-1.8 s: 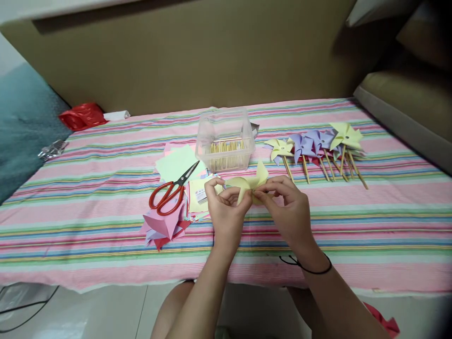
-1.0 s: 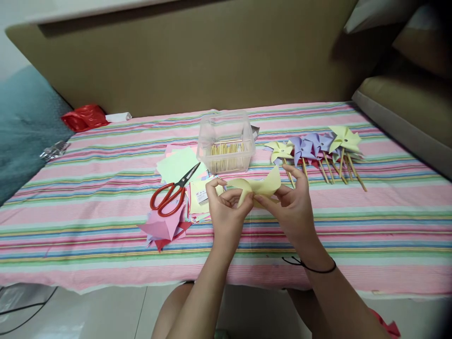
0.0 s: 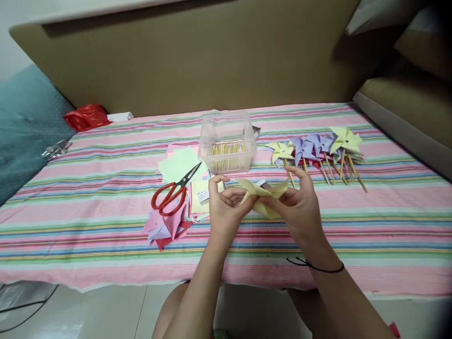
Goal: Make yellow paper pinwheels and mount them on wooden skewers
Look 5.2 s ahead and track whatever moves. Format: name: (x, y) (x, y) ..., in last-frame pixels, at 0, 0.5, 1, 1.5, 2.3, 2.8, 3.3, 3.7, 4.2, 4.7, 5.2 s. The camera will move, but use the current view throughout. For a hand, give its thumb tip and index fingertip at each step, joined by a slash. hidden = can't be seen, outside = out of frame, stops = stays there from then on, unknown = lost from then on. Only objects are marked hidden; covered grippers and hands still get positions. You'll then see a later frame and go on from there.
yellow paper pinwheel: (259, 195) (260, 195) (259, 192) (259, 192) (238, 192) (235, 199) (235, 195) (231, 194) (216, 193) (232, 199) (238, 203)
wooden skewer: hidden hidden hidden hidden hidden hidden hidden hidden (234, 137) (257, 189) (256, 201)
left hand: (259, 194)/(229, 184) (261, 196)/(230, 184) (256, 191)/(231, 180) (259, 194)/(232, 181) (235, 193)/(213, 182) (229, 197)/(211, 187) (227, 196)/(215, 190) (222, 195)/(211, 188) (212, 189)/(199, 180) (233, 193)/(219, 174) (240, 195)/(222, 174)
right hand: (262, 196)/(284, 169) (261, 195)/(283, 169) (261, 194)/(283, 165) (263, 194)/(279, 167) (258, 186)/(268, 169) (224, 144)/(224, 146) unknown

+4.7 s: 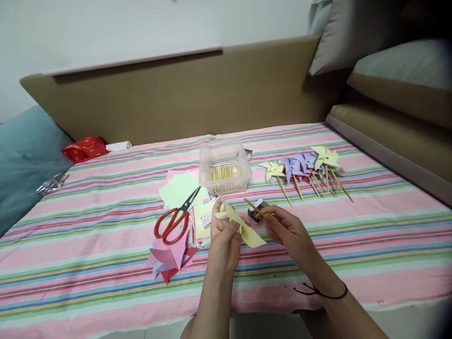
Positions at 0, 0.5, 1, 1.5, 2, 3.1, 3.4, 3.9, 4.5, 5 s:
yellow paper pinwheel: (238, 223) (242, 227) (238, 227) (238, 229) (236, 229) (241, 234) (240, 236) (242, 212) (237, 203) (237, 201)
wooden skewer: (259, 211) (261, 222) (259, 223) (256, 223) (255, 223) (256, 231) (256, 232) (257, 228) (252, 224) (256, 222)
left hand: (240, 218)/(223, 199) (246, 219)/(226, 199) (242, 219)/(223, 198) (242, 220)/(220, 197) (242, 221)/(216, 196) (247, 221)/(222, 195) (244, 219)/(223, 197) (241, 210)/(219, 197) (239, 202)/(218, 200) (236, 200)/(219, 199)
right hand: (265, 214)/(259, 219) (267, 223)/(268, 234) (266, 222)/(264, 235) (265, 224)/(260, 237) (262, 225)/(259, 238) (264, 235)/(259, 242) (263, 237)/(257, 243) (258, 228)/(253, 238) (256, 233)/(258, 240) (261, 229)/(263, 237)

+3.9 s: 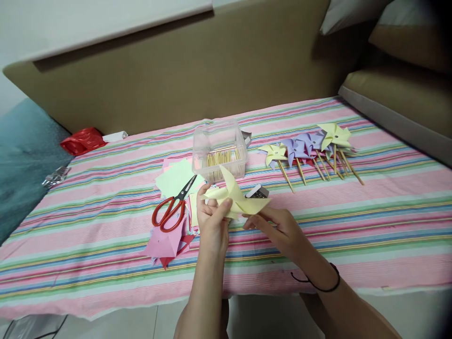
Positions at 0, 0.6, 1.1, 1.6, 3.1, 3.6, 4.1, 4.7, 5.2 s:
yellow paper pinwheel: (235, 200) (231, 191) (232, 189) (225, 193) (304, 147) stops
wooden skewer: (249, 217) (246, 212) (250, 210) (246, 211) (309, 163) stops
yellow paper square with diagonal cuts: (194, 208) (194, 208) (194, 208) (194, 208) (194, 208) (211, 208) (205, 206) (223, 187) (238, 184)
small white labeled box lid: hidden hidden hidden hidden hidden (206, 205) (175, 212) (204, 208) (204, 208)
left hand: (231, 198)/(210, 186) (231, 190)/(210, 188) (227, 188)/(211, 188) (224, 193)/(199, 196) (213, 199)/(209, 197) (209, 210)/(207, 201) (181, 207)/(174, 212) (209, 208)/(202, 203) (214, 203)/(204, 201)
right hand: (250, 216)/(245, 227) (249, 221)/(252, 227) (255, 217)/(257, 224) (256, 221)/(256, 225) (322, 162)/(318, 175) (220, 220)/(215, 220) (223, 210)/(222, 216) (247, 195)/(244, 195) (263, 191)/(260, 192)

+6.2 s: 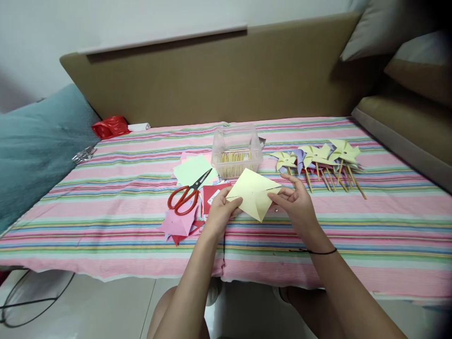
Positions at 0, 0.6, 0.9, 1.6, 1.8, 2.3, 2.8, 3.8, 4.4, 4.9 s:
yellow paper square with diagonal cuts: (254, 193) (245, 192) (245, 191) (249, 198) (249, 200) (246, 197) (248, 203) (255, 214) (252, 216) (250, 215)
left hand: (246, 199)/(242, 190) (239, 192)/(231, 190) (239, 192)/(231, 189) (252, 201)/(241, 191) (251, 200)/(241, 189) (248, 197)/(233, 189) (248, 196)/(236, 192) (251, 206)/(245, 196) (253, 209)/(247, 205) (252, 207)/(248, 204)
right hand: (269, 193)/(280, 176) (275, 191)/(277, 171) (260, 203)/(256, 200) (255, 199)/(259, 200) (253, 200)/(258, 202) (252, 196)/(265, 181) (253, 201)/(264, 182) (252, 210)/(257, 187) stops

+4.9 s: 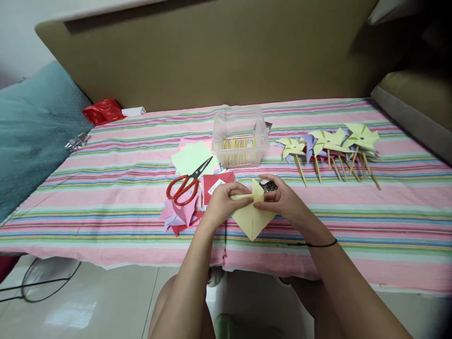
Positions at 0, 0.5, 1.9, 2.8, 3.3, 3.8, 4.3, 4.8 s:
yellow paper square with diagonal cuts: (254, 207) (255, 207) (265, 188) (261, 191) stops
left hand: (255, 199)/(251, 195) (255, 199)/(252, 197) (255, 186)/(259, 183) (263, 190)/(240, 183) stops
right hand: (255, 204)/(259, 177) (255, 204)/(260, 182) (268, 182)/(282, 171) (264, 188)/(277, 172) (261, 190)/(275, 174) stops

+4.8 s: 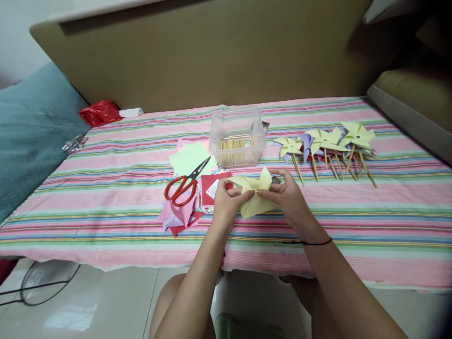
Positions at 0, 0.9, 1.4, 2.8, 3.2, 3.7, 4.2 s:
yellow paper square with diagonal cuts: (256, 193) (253, 192) (254, 195) (250, 180) (252, 183) stops
left hand: (257, 190)/(238, 183) (255, 189)/(233, 184) (254, 191)/(234, 181) (248, 183)/(222, 181) (249, 183)/(224, 182) (251, 184)/(226, 182) (253, 184)/(227, 181)
right hand: (256, 189)/(271, 173) (256, 189)/(269, 172) (256, 191)/(269, 175) (254, 188)/(258, 188) (254, 187)/(270, 183) (256, 186)/(279, 176) (257, 185)/(278, 177)

